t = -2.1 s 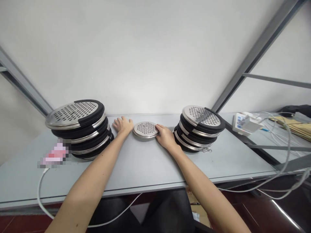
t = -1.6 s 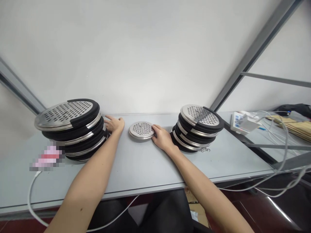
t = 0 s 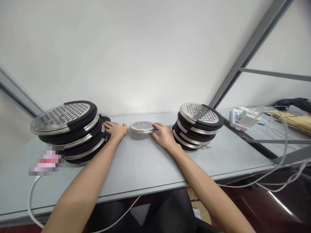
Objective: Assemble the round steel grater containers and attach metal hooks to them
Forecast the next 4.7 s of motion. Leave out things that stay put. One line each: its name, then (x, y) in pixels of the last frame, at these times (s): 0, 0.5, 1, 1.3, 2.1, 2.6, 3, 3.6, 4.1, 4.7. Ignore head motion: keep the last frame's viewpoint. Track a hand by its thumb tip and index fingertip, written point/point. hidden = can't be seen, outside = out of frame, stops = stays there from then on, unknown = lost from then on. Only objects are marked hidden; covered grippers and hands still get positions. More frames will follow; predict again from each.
round perforated steel lid: (142, 127) (142, 127) (142, 127) (141, 128) (149, 119) (147, 120) (146, 124) (149, 119) (148, 126) (146, 129)
round black container base: (105, 121) (105, 121) (105, 121) (104, 122) (131, 126) (143, 134) (146, 142) (132, 132) stops
left hand: (123, 124)/(111, 123) (123, 122)/(109, 122) (121, 121)/(109, 121) (121, 119)/(106, 121) (142, 140)/(143, 134) (138, 143)/(140, 134) (139, 147)/(142, 142) (130, 137)/(130, 135) (133, 139)/(132, 133) (135, 139)/(133, 132)
right hand: (153, 132)/(151, 125) (153, 133)/(151, 125) (153, 133)/(150, 125) (152, 132)/(150, 125) (158, 124)/(158, 118) (156, 125)/(157, 117) (153, 127)/(155, 122) (157, 124)/(159, 117) (156, 130)/(156, 121) (160, 125)/(155, 126)

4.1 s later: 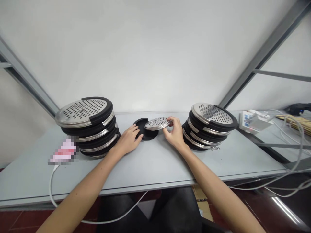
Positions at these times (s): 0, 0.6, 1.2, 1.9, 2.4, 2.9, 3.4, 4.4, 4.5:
round perforated steel lid: (158, 124) (155, 127) (153, 129) stops
left hand: (143, 136)/(141, 130) (145, 136)/(143, 130) (145, 139)/(146, 130) (147, 141)/(147, 130) (146, 138)/(145, 129) (147, 142)/(148, 129) (147, 142)/(141, 123) stops
right hand: (166, 128)/(167, 120) (169, 123)/(165, 124) (160, 130)/(159, 125) (157, 132)/(158, 124) (155, 133)/(153, 126) (155, 133)/(152, 124) (156, 139)/(157, 122) stops

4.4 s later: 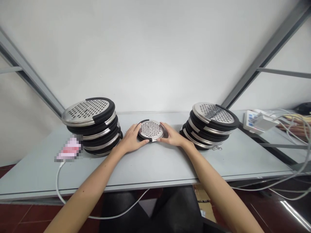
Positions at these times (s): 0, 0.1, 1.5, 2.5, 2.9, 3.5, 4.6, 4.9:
left hand: (148, 141)/(143, 123) (148, 141)/(143, 123) (146, 145)/(142, 126) (146, 145)/(142, 125) (147, 142)/(142, 125) (147, 142)/(143, 125) (146, 136)/(142, 127) (144, 134)/(142, 125)
right hand: (157, 140)/(158, 122) (157, 140)/(158, 122) (157, 142)/(159, 123) (156, 142)/(156, 124) (155, 145)/(155, 126) (155, 145)/(155, 127) (154, 138)/(149, 129) (154, 137)/(150, 128)

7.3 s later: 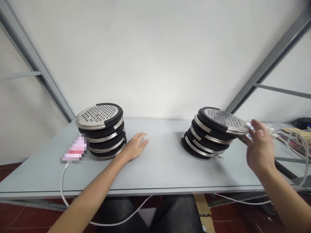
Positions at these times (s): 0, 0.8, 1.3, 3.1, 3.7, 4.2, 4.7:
round perforated steel lid: (224, 120) (224, 120) (218, 117) (174, 102) (174, 102) (174, 101) (172, 99)
round black container base: (222, 123) (222, 122) (215, 120) (173, 105) (172, 104) (173, 103) (171, 101)
stack of steel and black containers: (209, 137) (210, 137) (207, 135) (170, 119) stops
stack of steel and black containers: (103, 131) (103, 131) (103, 131) (104, 131) (119, 119) (128, 113) (130, 113)
left hand: (147, 140)/(148, 135) (148, 141)/(148, 135) (148, 142)/(147, 132) (111, 153)/(89, 138) (125, 139)/(112, 124) (133, 129)/(120, 116) (131, 129)/(121, 118)
right hand: (257, 129)/(249, 121) (238, 135)/(225, 136) (228, 133)/(218, 134) (187, 117)/(184, 117) (185, 120)/(183, 119) (172, 115)/(180, 104) (168, 105)/(170, 102)

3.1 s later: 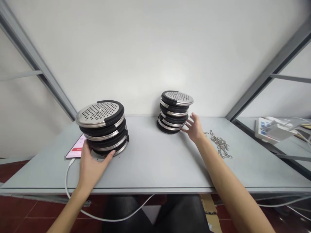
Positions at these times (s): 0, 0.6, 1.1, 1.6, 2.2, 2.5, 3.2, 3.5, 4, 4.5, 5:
round perforated steel lid: (178, 98) (177, 97) (177, 96) (175, 94) hidden hidden (150, 149) (156, 149) (153, 148) (146, 141) (146, 141)
round black container base: (176, 100) (175, 100) (176, 98) (174, 97) (161, 119) (152, 133) (150, 147) (155, 147) (152, 146) (145, 139) (145, 139)
stack of steel and black containers: (104, 129) (120, 117) (130, 110) stops
left hand: (112, 151)/(90, 136) (127, 136)/(114, 122) (135, 127)/(122, 113) (133, 127)/(123, 116) (137, 136)/(135, 118) (142, 127)/(141, 125) (143, 127)/(144, 128) (152, 151)/(157, 135) (152, 162)/(154, 138) (149, 144)/(142, 131) (153, 146)/(150, 134)
right hand: (192, 113)/(189, 114) (189, 116)/(188, 116) (176, 112)/(184, 99) (171, 100)/(173, 97) (185, 116)/(172, 117) (167, 127)/(161, 131) (160, 138)/(158, 135) (163, 134)/(159, 133) (168, 133)/(164, 131) (201, 135)/(197, 131) (191, 131)/(190, 126)

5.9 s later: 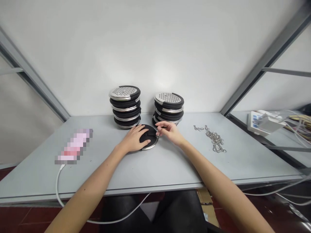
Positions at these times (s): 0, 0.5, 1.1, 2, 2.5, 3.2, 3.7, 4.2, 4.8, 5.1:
round black container base: (143, 137) (140, 141) (141, 142) (150, 153) stops
small metal hook: (157, 133) (156, 135) (158, 134) (153, 134) stops
left hand: (149, 141)/(149, 130) (149, 141)/(145, 133) (146, 147)/(144, 133) (149, 133)/(149, 130) (149, 135)/(150, 135) (151, 137)/(153, 133) (149, 136)/(152, 135) stops
right hand: (157, 128)/(156, 126) (157, 134)/(155, 128) (157, 130)/(157, 128) (156, 133)/(154, 133) (154, 134)/(152, 134) (155, 135)/(151, 134) (157, 137)/(151, 136) stops

